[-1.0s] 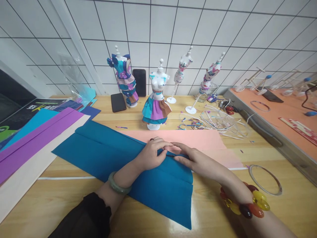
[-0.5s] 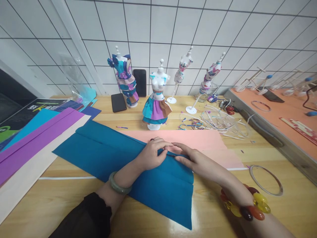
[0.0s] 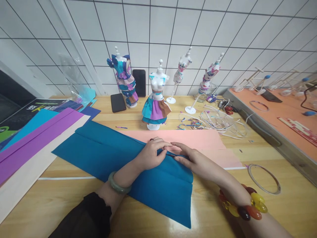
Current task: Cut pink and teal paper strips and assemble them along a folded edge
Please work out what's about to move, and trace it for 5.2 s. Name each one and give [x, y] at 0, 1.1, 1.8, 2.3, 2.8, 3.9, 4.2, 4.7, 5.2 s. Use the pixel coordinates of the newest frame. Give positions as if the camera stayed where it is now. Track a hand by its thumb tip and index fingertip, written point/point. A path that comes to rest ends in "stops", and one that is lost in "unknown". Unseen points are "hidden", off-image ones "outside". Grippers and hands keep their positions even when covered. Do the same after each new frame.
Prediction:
teal paper sheet: [130, 165] [131, 169] [154, 185] [157, 188] [160, 182] [159, 186] [159, 185] [158, 186] [158, 188]
yellow-handled thread snips: hidden [170, 225] [239, 217] [222, 186] [209, 178] [206, 152] [206, 153] [198, 152] [197, 153]
left hand: [166, 150]/[174, 147] [158, 144]/[161, 142] [118, 185]/[123, 174] [163, 147]/[164, 149] [182, 152]/[181, 151] [180, 149]/[181, 152] stops
right hand: [177, 157]/[170, 143] [179, 222]/[172, 215] [241, 221]/[228, 213] [217, 191]/[207, 184] [205, 181]/[199, 180] [206, 156]/[203, 155] [204, 155]/[208, 158] [198, 155]/[197, 155] [194, 155]/[196, 153]

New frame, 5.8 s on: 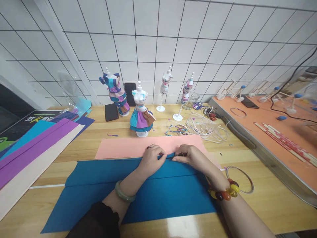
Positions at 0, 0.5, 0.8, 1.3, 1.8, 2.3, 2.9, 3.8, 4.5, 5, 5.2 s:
yellow-handled thread snips: [176, 157] [176, 156] [175, 157] [175, 157] [174, 157] [171, 157] [169, 157] [170, 157] [168, 158] [163, 158] [162, 158]
left hand: [165, 155]/[165, 158] [165, 154]/[165, 158] [165, 155]/[165, 158] [165, 155]/[166, 158] [160, 154]/[160, 159] [160, 153]/[160, 157] [160, 154]/[160, 158] [156, 154]/[156, 160] [153, 157]/[154, 160] stops
right hand: [172, 160]/[175, 158] [173, 159]/[176, 159] [173, 159]/[177, 159] [173, 159]/[178, 159] [173, 159]/[177, 159] [169, 159]/[173, 158] [167, 160]/[172, 159] [168, 159]/[172, 160] [166, 160]/[170, 160] [160, 161]/[164, 161] [159, 161]/[163, 160]

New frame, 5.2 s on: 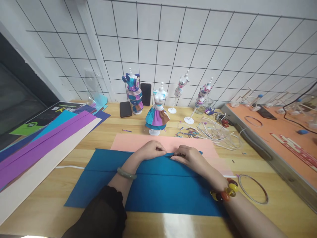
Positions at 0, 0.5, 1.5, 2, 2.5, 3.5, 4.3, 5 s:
yellow-handled thread snips: [174, 156] [174, 156] [174, 156] [174, 157] [172, 155] [165, 156] stops
left hand: [166, 154]/[167, 156] [165, 154]/[166, 156] [162, 153]/[163, 157] [153, 155]/[152, 158] [153, 153]/[152, 157] [152, 154]/[151, 157] [152, 154]/[152, 157] [148, 155]/[147, 157]
right hand: [172, 158]/[175, 158] [172, 158]/[175, 159] [173, 157]/[176, 161] [173, 159]/[177, 161] [171, 156]/[174, 158] [162, 157]/[166, 159] stops

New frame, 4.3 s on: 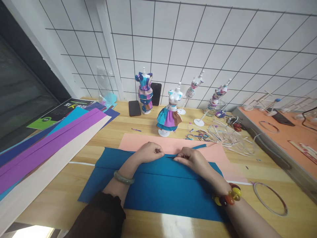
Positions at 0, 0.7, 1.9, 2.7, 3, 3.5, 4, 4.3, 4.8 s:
yellow-handled thread snips: [177, 157] [176, 157] [169, 156] [168, 156] [166, 155] stops
left hand: [163, 155]/[163, 158] [160, 155]/[158, 158] [159, 154]/[159, 156] [151, 154]/[155, 150] [151, 155]/[155, 149] [151, 155]/[155, 150] [155, 153]/[154, 157] stops
right hand: [175, 159]/[178, 160] [175, 159]/[178, 161] [167, 158]/[170, 159] [167, 158]/[171, 159] [165, 158]/[169, 158] [162, 157]/[167, 158] stops

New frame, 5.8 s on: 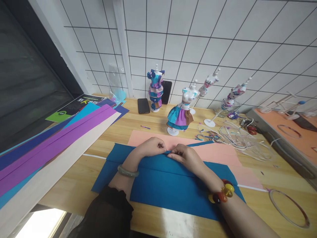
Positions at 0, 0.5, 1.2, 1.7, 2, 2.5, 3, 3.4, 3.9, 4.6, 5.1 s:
teal paper sheet: [168, 182] [167, 181] [167, 181] [167, 181] [167, 182] [167, 182] [168, 180] [167, 182] [171, 183] [200, 188] [204, 189]
yellow-handled thread snips: [171, 153] [172, 153] [170, 153] [171, 153] [171, 154] [194, 165] [244, 189] [243, 194] [247, 196] [292, 195] [232, 170]
left hand: [166, 151]/[164, 154] [159, 152]/[162, 145] [159, 151]/[163, 145] [158, 152]/[163, 147] [159, 152]/[163, 147] [159, 152]/[163, 147] [161, 151]/[163, 146] [164, 152]/[164, 148] [168, 154]/[167, 150] [190, 163]/[193, 159] [183, 162]/[187, 157]
right hand: [168, 155]/[173, 157] [169, 155]/[172, 156] [169, 155]/[171, 153] [169, 155]/[171, 153] [170, 156]/[171, 150] [195, 170]/[193, 165] [238, 192]/[236, 190] [242, 199]/[233, 189] [246, 197]/[242, 203] [288, 197]/[280, 199] [229, 170]/[222, 170]

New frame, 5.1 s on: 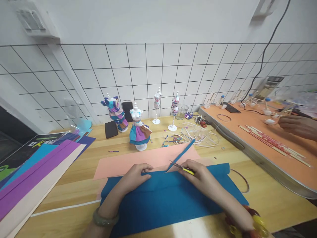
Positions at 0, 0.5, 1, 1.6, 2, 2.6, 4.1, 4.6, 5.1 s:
yellow-handled thread snips: [183, 169] [158, 165] [164, 160] [166, 168] [161, 170] [158, 171] stops
left hand: [150, 176]/[154, 169] [147, 177]/[155, 167] [150, 170]/[148, 175] [149, 170]/[147, 175] [148, 171]/[147, 176] [148, 171]/[145, 175] [148, 171]/[145, 176] [140, 175]/[140, 179] [139, 176]/[138, 179]
right hand: [180, 170]/[178, 172] [160, 169]/[158, 170] [160, 164]/[160, 165] [165, 171]/[169, 170] [159, 173]/[162, 169] [155, 174]/[159, 169] [155, 174]/[161, 173] stops

